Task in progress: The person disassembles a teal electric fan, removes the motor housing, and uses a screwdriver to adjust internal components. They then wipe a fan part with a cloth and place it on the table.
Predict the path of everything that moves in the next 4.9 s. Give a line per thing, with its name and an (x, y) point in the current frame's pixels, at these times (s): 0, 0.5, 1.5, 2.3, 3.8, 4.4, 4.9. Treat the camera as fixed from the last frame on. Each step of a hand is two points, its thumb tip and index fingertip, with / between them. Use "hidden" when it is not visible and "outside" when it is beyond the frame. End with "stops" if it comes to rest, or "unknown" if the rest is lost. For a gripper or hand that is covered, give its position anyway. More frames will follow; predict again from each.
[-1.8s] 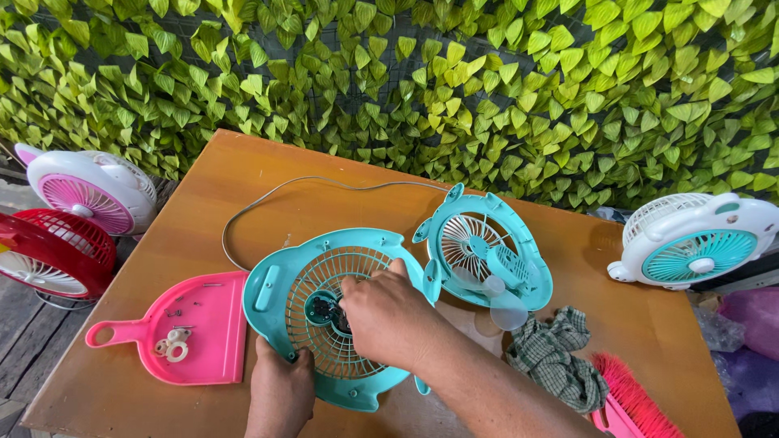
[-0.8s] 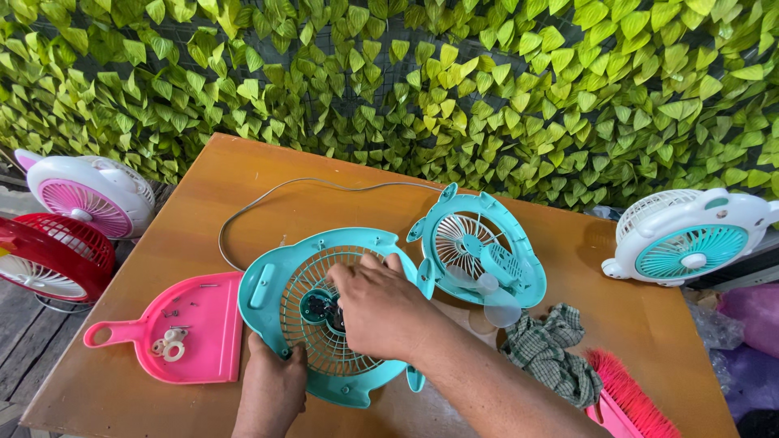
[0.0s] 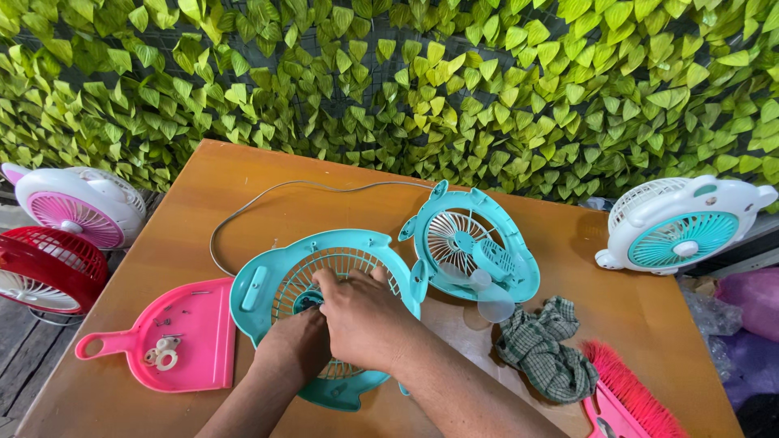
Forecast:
screwdriver with yellow and black handle: hidden hidden hidden (335, 299) (449, 365) (439, 370) (441, 371)
right hand: (323, 311)/(328, 293) (331, 313)/(342, 303) (329, 317)/(327, 293) (331, 308)/(333, 299) (450, 391)/(459, 376) (448, 399)/(451, 375) (450, 401)/(452, 372)

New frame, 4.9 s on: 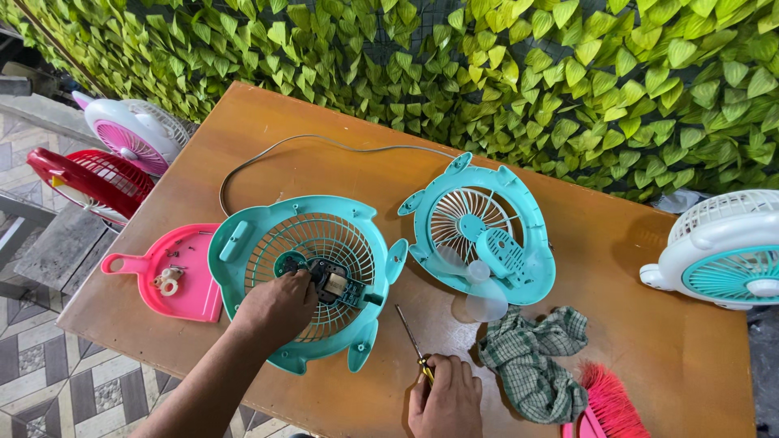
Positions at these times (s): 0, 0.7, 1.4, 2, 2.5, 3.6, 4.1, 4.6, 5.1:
screwdriver with yellow and black handle: (419, 353) (416, 349) (421, 350) (421, 350) (421, 352) (471, 356) (473, 333) (439, 284) (349, 231)
left hand: (309, 292)/(301, 288) (309, 288)/(291, 285) (316, 285)/(296, 285) (311, 290)/(296, 286) (306, 282)/(297, 283) (253, 318)/(248, 325) (308, 285)/(300, 274) (308, 286)/(306, 278) (301, 284)/(307, 265)
right hand: (420, 384)/(430, 357) (422, 383)/(430, 354) (427, 383)/(435, 354) (427, 384)/(436, 354) (428, 384)/(436, 355) (475, 360)/(478, 350) (482, 349)/(485, 338) (455, 291)/(447, 286) (336, 230)/(344, 231)

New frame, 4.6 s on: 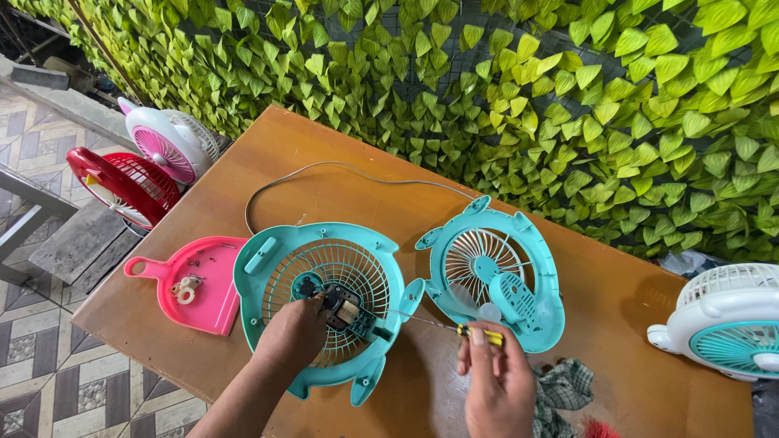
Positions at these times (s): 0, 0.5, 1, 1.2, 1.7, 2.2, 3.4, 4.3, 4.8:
screwdriver with yellow and black handle: (458, 330) (375, 268) (360, 257) (361, 255) hidden hidden hidden hidden hidden
right hand: (473, 339)/(465, 332) (363, 266)/(370, 267) (348, 256)/(360, 258) (350, 256)/(361, 261) (338, 259)/(350, 262) (345, 273)/(342, 266) (335, 287)/(317, 256) (325, 283)/(309, 264) (319, 275)/(323, 251)

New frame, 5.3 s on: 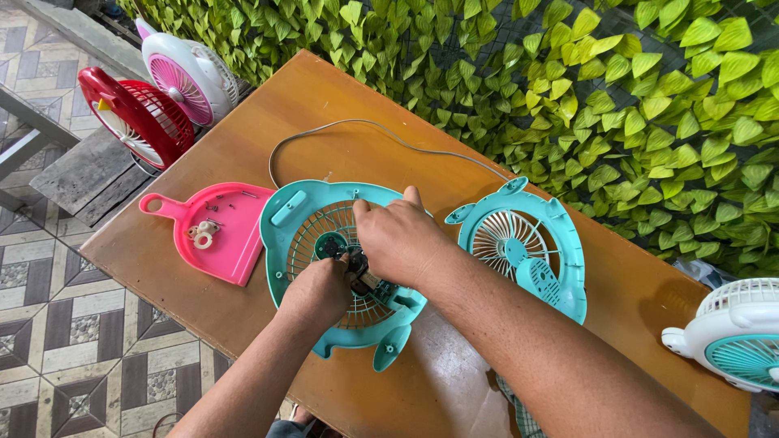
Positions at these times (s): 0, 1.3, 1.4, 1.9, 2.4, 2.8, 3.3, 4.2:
right hand: (376, 243)/(369, 212) (379, 255)/(366, 228) (355, 248)/(367, 225) (361, 242)/(352, 213) (364, 217)/(362, 190) (362, 254)/(374, 241) (368, 255)/(372, 247) (361, 255)/(374, 245)

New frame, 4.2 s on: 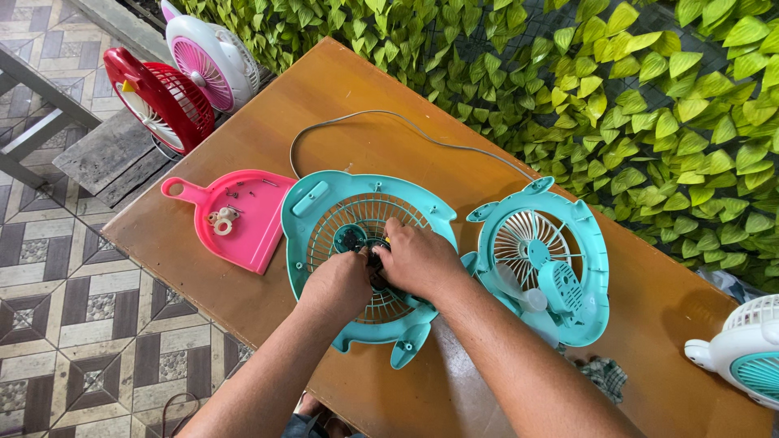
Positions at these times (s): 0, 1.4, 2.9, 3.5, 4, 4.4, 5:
teal fan housing with motor: (368, 260) (371, 261) (380, 270) (383, 275) (383, 275) (373, 264) (374, 254)
screwdriver with yellow and black handle: (382, 245) (405, 229) (482, 407) (464, 426) (487, 377) (414, 299) (408, 270)
left hand: (359, 273)/(363, 262) (360, 280)/(365, 272) (379, 273)/(361, 269) (432, 379)/(431, 418) (271, 327)/(291, 327) (318, 301)/(304, 328) (295, 280)/(314, 308)
right hand: (383, 251)/(396, 242) (397, 236)/(405, 227) (465, 401)/(464, 401) (436, 417)/(437, 401) (462, 364)/(467, 362) (401, 295)/(406, 288) (395, 270)/(405, 265)

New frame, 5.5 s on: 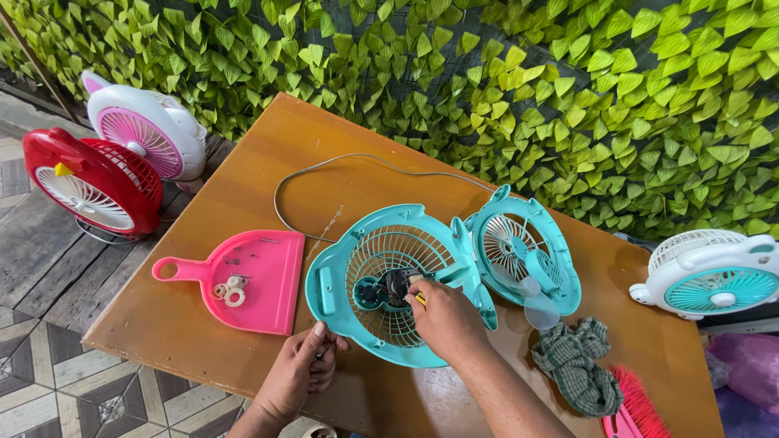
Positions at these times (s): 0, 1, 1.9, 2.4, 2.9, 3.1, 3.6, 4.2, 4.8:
screwdriver with yellow and black handle: (417, 297) (423, 293) (478, 269) (453, 277) (455, 275) (454, 275) hidden hidden hidden
right hand: (411, 298)/(415, 292) (407, 299)/(419, 297) (464, 263)/(471, 274) (437, 273)/(450, 277) (441, 272)/(451, 276) (438, 272)/(448, 275) (422, 282)/(430, 275) (426, 278)/(435, 277) (430, 282)/(437, 284)

